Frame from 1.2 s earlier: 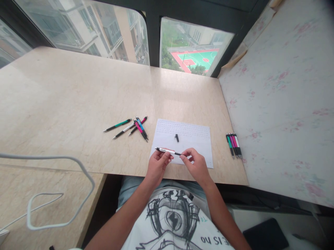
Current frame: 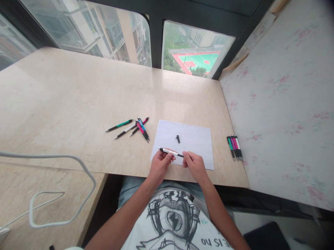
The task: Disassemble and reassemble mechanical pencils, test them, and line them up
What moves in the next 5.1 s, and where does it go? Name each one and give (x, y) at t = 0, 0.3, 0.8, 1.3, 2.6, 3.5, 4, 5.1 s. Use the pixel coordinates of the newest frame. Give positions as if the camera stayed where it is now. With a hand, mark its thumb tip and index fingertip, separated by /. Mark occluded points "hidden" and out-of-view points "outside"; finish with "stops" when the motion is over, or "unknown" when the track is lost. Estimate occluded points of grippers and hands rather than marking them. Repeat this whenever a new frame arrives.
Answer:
white mechanical pencil: (171, 152) (171, 150) (171, 149) (172, 148) (172, 149) (173, 149) (174, 149) (179, 152)
black rubber grip sleeve: (178, 139) (178, 139) (185, 138) (193, 153) (181, 152) (183, 151) (184, 152) (181, 161)
small metal pencil tip: (176, 138) (176, 138) (176, 138) (176, 138) hidden (190, 152) (190, 153) hidden
left hand: (172, 154)/(171, 152) (171, 151)/(171, 150) (172, 150)/(171, 149) (172, 149)/(171, 148) (172, 149)/(170, 148) (174, 150)/(172, 149) (175, 151)/(173, 149) (181, 156)/(180, 154)
right hand: (184, 153)/(184, 166) (189, 142)/(185, 147) (187, 141)/(187, 141) (196, 156)/(196, 154) (174, 140)/(171, 139) (191, 153)/(189, 156) (191, 154)/(190, 152) (179, 164)/(177, 160)

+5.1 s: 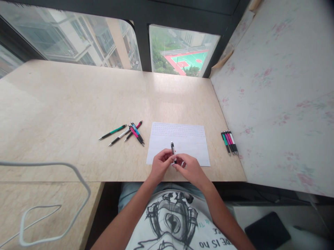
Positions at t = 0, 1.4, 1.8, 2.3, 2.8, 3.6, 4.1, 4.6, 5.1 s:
white mechanical pencil: (174, 153) (199, 147) (200, 148) (201, 148) (204, 148) (202, 138) stops
black rubber grip sleeve: (175, 162) (192, 154) (193, 154) (194, 155) (196, 153) hidden hidden hidden hidden
small metal pencil tip: hidden (188, 159) (189, 158) (190, 159) (192, 157) (190, 136) stops
right hand: (175, 165)/(173, 161) (196, 151)/(208, 137) (197, 151)/(210, 139) (198, 151)/(210, 140) (200, 151)/(214, 141) (194, 131)/(194, 138) stops

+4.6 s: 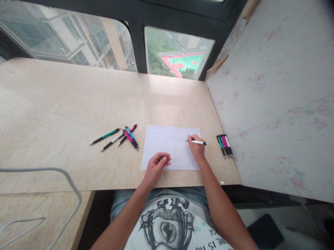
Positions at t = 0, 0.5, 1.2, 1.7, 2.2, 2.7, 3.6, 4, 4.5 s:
white mechanical pencil: (197, 142) (198, 142) (198, 142) (202, 143) (201, 145) (200, 150) (196, 149) (195, 149) (192, 149)
small metal pencil tip: (186, 140) (187, 141) (187, 141) (189, 138) (197, 160) (196, 166) hidden hidden hidden
right hand: (190, 136)/(191, 144) (191, 136)/(191, 143) (191, 136)/(191, 144) (195, 135)/(192, 140) (198, 142)/(204, 133) (196, 147)/(202, 138) (194, 153)/(196, 144) (195, 155)/(196, 157) (192, 155)/(194, 157)

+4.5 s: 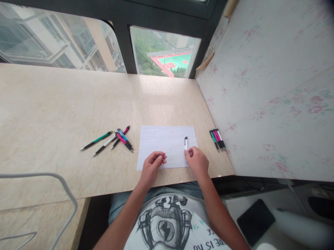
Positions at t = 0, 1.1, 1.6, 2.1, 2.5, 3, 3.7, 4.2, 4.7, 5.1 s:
white mechanical pencil: (186, 146) (209, 140) (211, 138) (211, 138) (212, 141) stops
pink mechanical pencil: (123, 141) (123, 141) (123, 141) (123, 141) (123, 141) (123, 141) (120, 142) (117, 142) (149, 155) (152, 156)
left hand: (162, 157)/(164, 155) (171, 167)/(178, 163) (171, 167)/(178, 162) (171, 167)/(178, 161) (166, 165)/(173, 161) (119, 158)/(121, 153) (123, 144)/(119, 143) (123, 145)/(118, 146) (150, 156)/(145, 154) (155, 157)/(151, 151)
right hand: (187, 152)/(189, 154) (214, 146)/(213, 145) (215, 143)/(214, 143) (215, 143)/(215, 142) (187, 150)/(185, 147) (177, 159)/(179, 150) (176, 153)/(178, 146) (176, 152)/(177, 146) (174, 151)/(175, 144) (173, 148)/(173, 143)

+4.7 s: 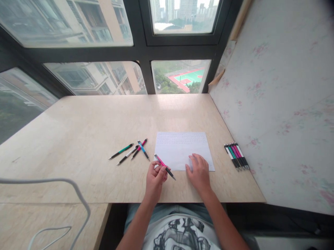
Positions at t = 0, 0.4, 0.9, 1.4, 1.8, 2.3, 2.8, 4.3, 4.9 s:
black rubber grip sleeve: (170, 174) (175, 174) (176, 172) (178, 173) (180, 173) (178, 172) (173, 169) (173, 169) (175, 165)
small metal pencil tip: (174, 179) (180, 178) (182, 176) (183, 175) (185, 175) (184, 173) (190, 166) (176, 152) (172, 151)
left hand: (165, 167)/(161, 165) (169, 169)/(166, 163) (170, 169)/(166, 166) (172, 171)/(169, 169) (173, 171)/(173, 170) (172, 172)/(172, 170) (167, 169)/(166, 168) (167, 171)/(168, 169) (169, 171)/(169, 169)
right hand: (189, 164)/(189, 157) (188, 161)/(188, 156) (188, 167)/(185, 162) (183, 174)/(183, 185) (185, 177)/(183, 178) (186, 172)/(184, 174) (191, 165)/(189, 164) (178, 154)/(175, 152) (179, 170)/(178, 170)

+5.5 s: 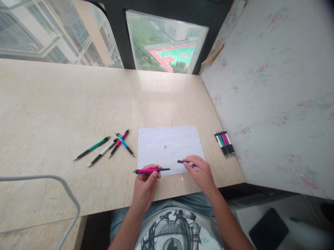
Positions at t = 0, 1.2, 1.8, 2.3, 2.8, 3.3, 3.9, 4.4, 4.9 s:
pink mechanical pencil: (151, 170) (150, 160) (151, 170) stops
black rubber grip sleeve: (181, 161) (163, 147) stops
left hand: (156, 173)/(155, 168) (157, 163)/(157, 161) (158, 173)/(157, 170) (157, 174)/(157, 171) stops
right hand: (186, 163)/(183, 162) (174, 152)/(168, 159) (170, 168)/(169, 178) (166, 170)/(167, 181) (169, 169)/(170, 182) (169, 167)/(174, 155) (171, 168)/(167, 178) (163, 174)/(162, 179) (165, 172)/(165, 185)

